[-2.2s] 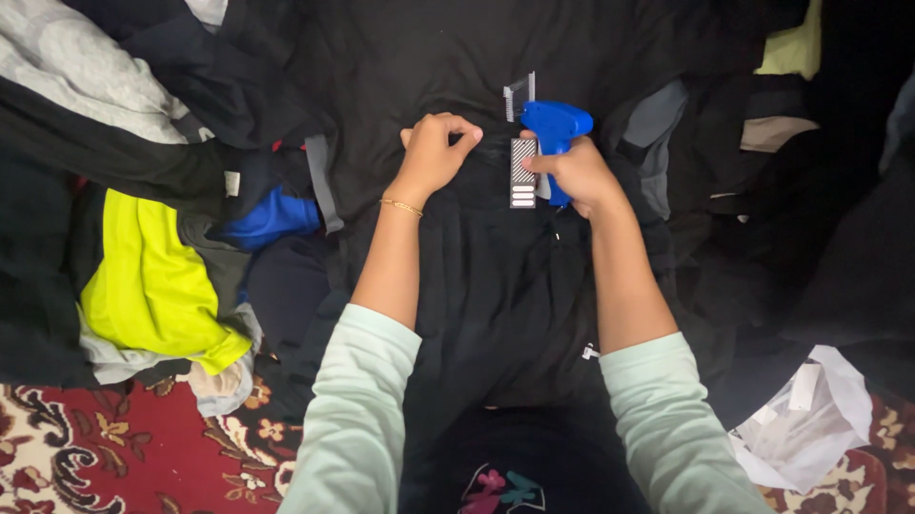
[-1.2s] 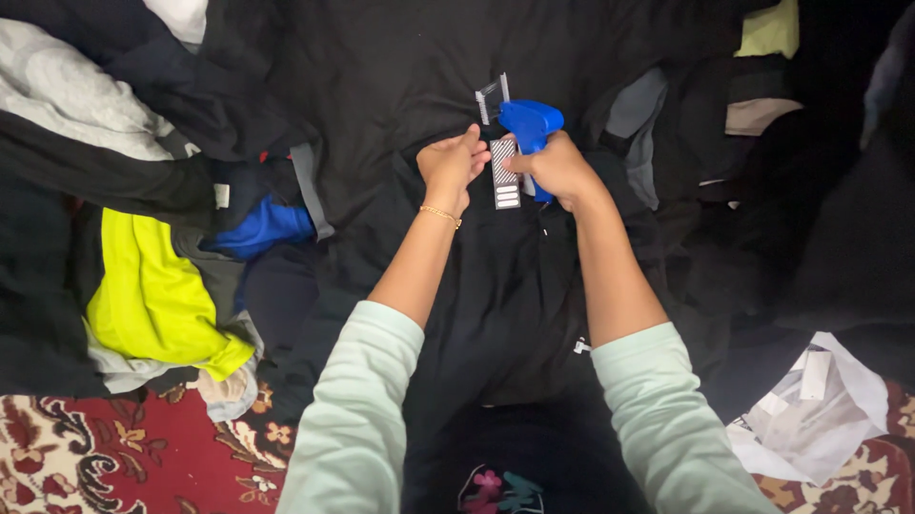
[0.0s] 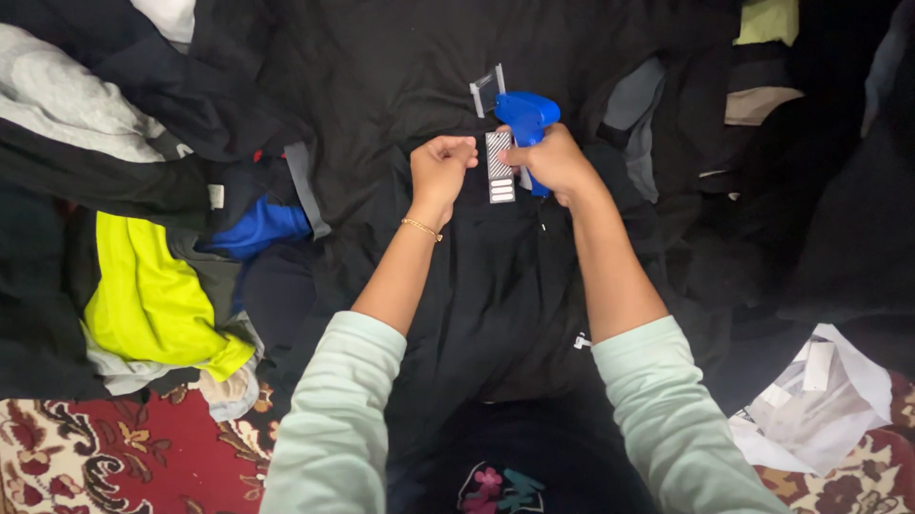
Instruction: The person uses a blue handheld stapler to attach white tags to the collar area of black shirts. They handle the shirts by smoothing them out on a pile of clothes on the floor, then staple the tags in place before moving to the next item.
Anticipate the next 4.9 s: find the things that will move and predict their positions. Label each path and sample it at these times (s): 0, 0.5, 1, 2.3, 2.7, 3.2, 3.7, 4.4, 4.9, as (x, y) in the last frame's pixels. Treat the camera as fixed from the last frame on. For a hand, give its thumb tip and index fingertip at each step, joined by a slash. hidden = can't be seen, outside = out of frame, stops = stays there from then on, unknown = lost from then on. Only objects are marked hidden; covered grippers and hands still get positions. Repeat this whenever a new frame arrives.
blue tagging gun: (526, 123) (516, 130) (521, 132) (517, 128) (518, 130) (517, 129) (548, 119) stops
striped white hang tag: (500, 167) (490, 173) (496, 175) (484, 168) (488, 168) (489, 169) (518, 163) stops
left hand: (472, 143)/(471, 139) (474, 147)/(481, 142) (474, 139)/(479, 138) (474, 142)/(480, 138) (476, 139)/(481, 136) (474, 144)/(480, 141) (478, 145)/(477, 144) (479, 116)/(475, 127) (477, 129)/(473, 141)
right hand: (493, 153)/(502, 136) (485, 163)/(496, 144) (485, 161)/(505, 143) (471, 157)/(483, 144) (482, 157)/(488, 148) (479, 158)/(486, 150) (510, 151)/(525, 135) stops

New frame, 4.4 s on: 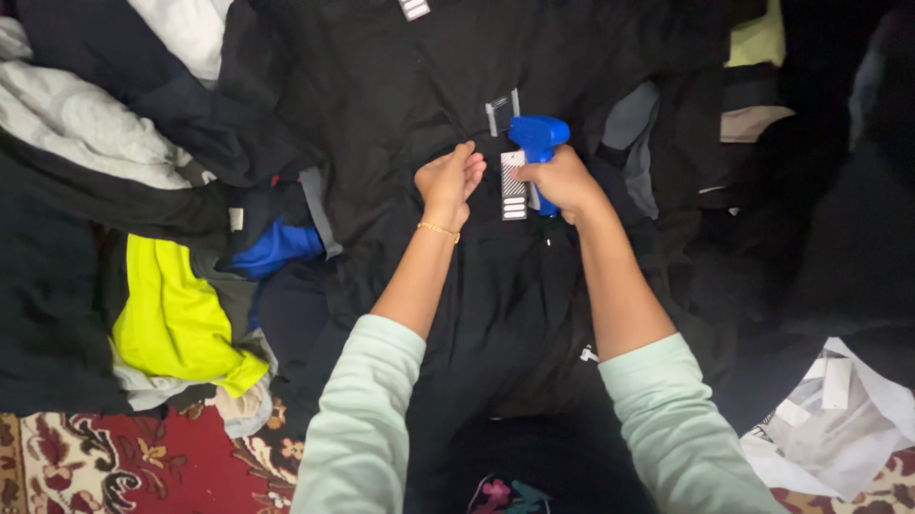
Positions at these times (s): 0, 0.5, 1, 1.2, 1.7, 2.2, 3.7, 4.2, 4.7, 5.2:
blue tagging gun: (539, 144) (537, 141) (542, 144) (542, 145) (543, 145) (541, 146) (538, 147) (531, 149) (538, 153) (521, 150)
striped white hang tag: (513, 186) (514, 184) (518, 186) (518, 188) (519, 187) (517, 189) (514, 192) (501, 189) (513, 199) (489, 187)
left hand: (476, 141)/(473, 152) (474, 154)/(471, 165) (487, 156)/(483, 159) (485, 158)/(482, 159) (486, 150)/(477, 153) (485, 148)/(490, 154) (481, 153)/(479, 158) stops
right hand: (507, 175)/(516, 162) (509, 173)/(518, 160) (511, 176)/(523, 163) (514, 176)/(526, 163) (511, 176)/(523, 165) (511, 178)/(523, 165) (510, 179)/(514, 160) (492, 176)/(508, 159) (509, 184)/(519, 168) (478, 177)/(491, 160)

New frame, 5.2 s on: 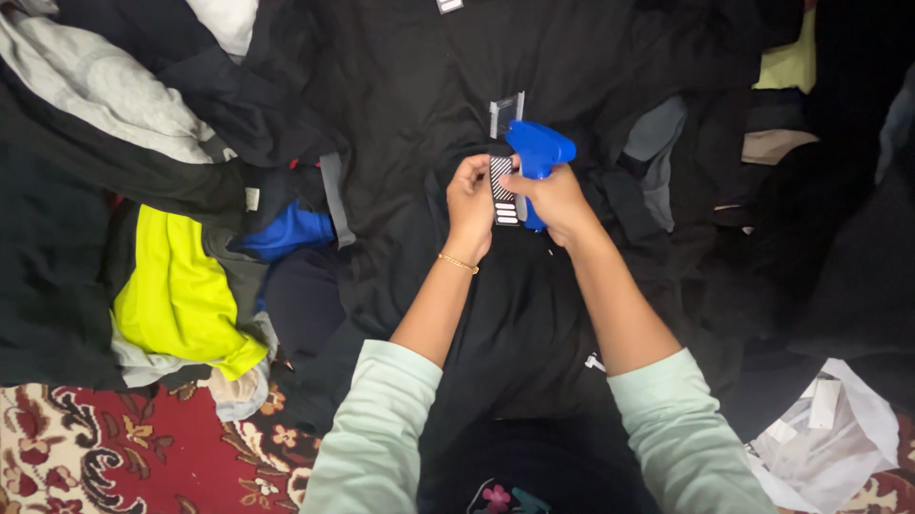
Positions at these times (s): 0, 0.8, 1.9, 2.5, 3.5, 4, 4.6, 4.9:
blue tagging gun: (539, 156) (536, 150) (537, 168) (532, 202) (538, 199) (538, 199) (548, 178) (549, 181)
striped white hang tag: (503, 190) (510, 189) (485, 177) (487, 177) (492, 177) (495, 183) (500, 180) (504, 193)
black T-shirt with small chest logo: (506, 291) (508, 298) (488, 283) (491, 280) (497, 280) (496, 282) (492, 284) (492, 296)
left hand: (495, 163)/(497, 157) (492, 166)/(503, 161) (474, 149)/(477, 148) (481, 148)/(482, 148) (482, 148)/(483, 149) (483, 150)/(484, 147) (476, 155)/(482, 145) (484, 162)/(480, 158)
right hand: (495, 179)/(508, 163) (497, 172)/(513, 163) (500, 175)/(510, 175) (515, 197)/(499, 209) (515, 198)/(505, 209) (517, 196)/(504, 207) (526, 170)/(512, 199) (544, 165)/(521, 200)

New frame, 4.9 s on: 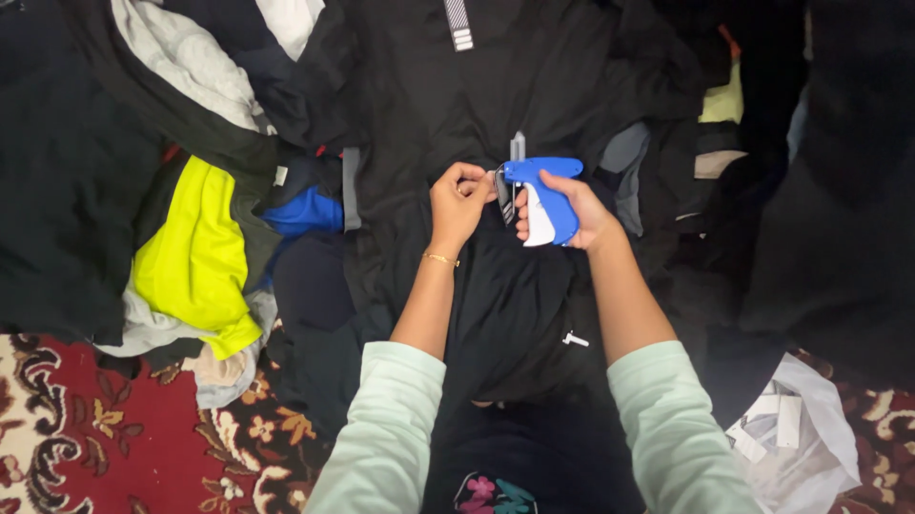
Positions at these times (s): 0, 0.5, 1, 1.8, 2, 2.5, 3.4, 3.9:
right hand: (540, 173)/(519, 203) (545, 175)/(522, 208) (544, 177)/(521, 210) (545, 177)/(520, 208) (543, 178)/(519, 209) (547, 176)/(520, 206) (535, 184)/(517, 206) (532, 193)/(516, 208)

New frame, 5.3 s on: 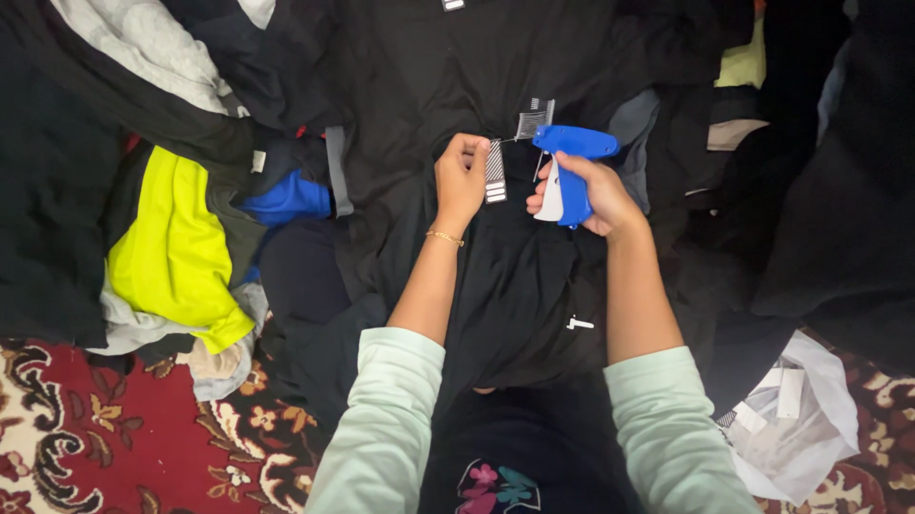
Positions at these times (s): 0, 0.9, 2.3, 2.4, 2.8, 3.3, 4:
blue tagging gun: (570, 158) (854, 450) (720, 438) stops
striped white hang tag: (495, 171) (491, 166) (492, 169) (494, 168) (517, 169) (491, 159) (492, 27)
black T-shirt with small chest logo: (488, 277) (491, 272) (465, 271) (467, 272) (471, 275) (458, 279) (436, 199)
left hand: (483, 142)/(484, 145) (471, 137)/(458, 125) (398, 145)/(400, 140) (393, 140)/(397, 136) (409, 189)/(408, 184) (365, 132)/(352, 87) (273, 10)/outside
right hand: (555, 153)/(539, 175) (804, 485)/(825, 424) (540, 168)/(542, 154) (546, 163)/(549, 153) (602, 121)/(606, 112) (631, 156)/(617, 131) (705, 28)/(685, 21)

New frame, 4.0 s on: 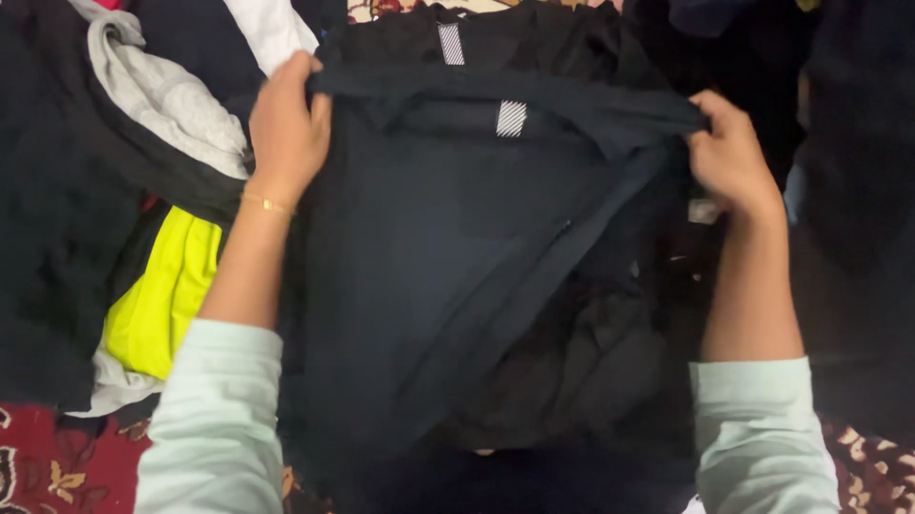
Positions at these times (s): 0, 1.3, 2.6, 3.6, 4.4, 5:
striped white hang tag: (510, 119) (477, 61) (477, 61) (477, 61) (477, 61) (495, 28)
black T-shirt with small chest logo: (450, 264) (424, 206) (433, 238) (486, 267) (491, 261) (498, 217)
left hand: (318, 99)/(318, 81) (399, 413)/(379, 348) (510, 423)/(475, 340) (269, 476)/(296, 451) (432, 187)/(431, 155) (425, 60)/outside
right hand: (692, 129)/(676, 123) (535, 372)/(556, 379) (502, 367)/(484, 349) (854, 348)/(876, 352) (583, 165)/(578, 138) outside

